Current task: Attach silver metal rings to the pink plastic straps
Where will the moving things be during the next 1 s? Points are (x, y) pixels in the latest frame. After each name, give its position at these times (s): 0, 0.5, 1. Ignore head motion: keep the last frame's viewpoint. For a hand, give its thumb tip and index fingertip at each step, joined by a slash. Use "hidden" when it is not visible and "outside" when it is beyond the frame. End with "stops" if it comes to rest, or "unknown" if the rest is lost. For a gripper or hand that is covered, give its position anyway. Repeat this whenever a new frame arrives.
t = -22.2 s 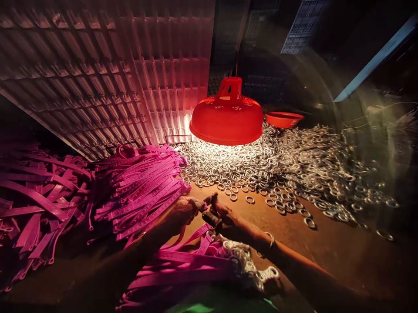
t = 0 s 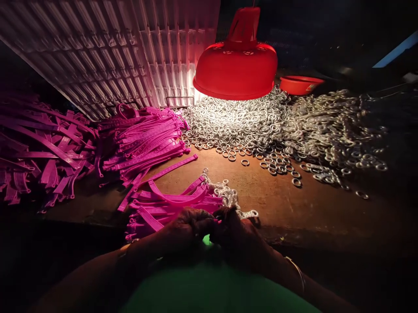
pink plastic strap: (154, 223) (156, 217) (153, 235)
silver ring chain: (219, 218) (222, 227) (220, 240)
left hand: (219, 221)/(212, 237) (221, 232)/(208, 246) (218, 259)/(212, 270)
right hand: (211, 230)/(209, 227) (228, 245)/(216, 241) (215, 247)/(210, 240)

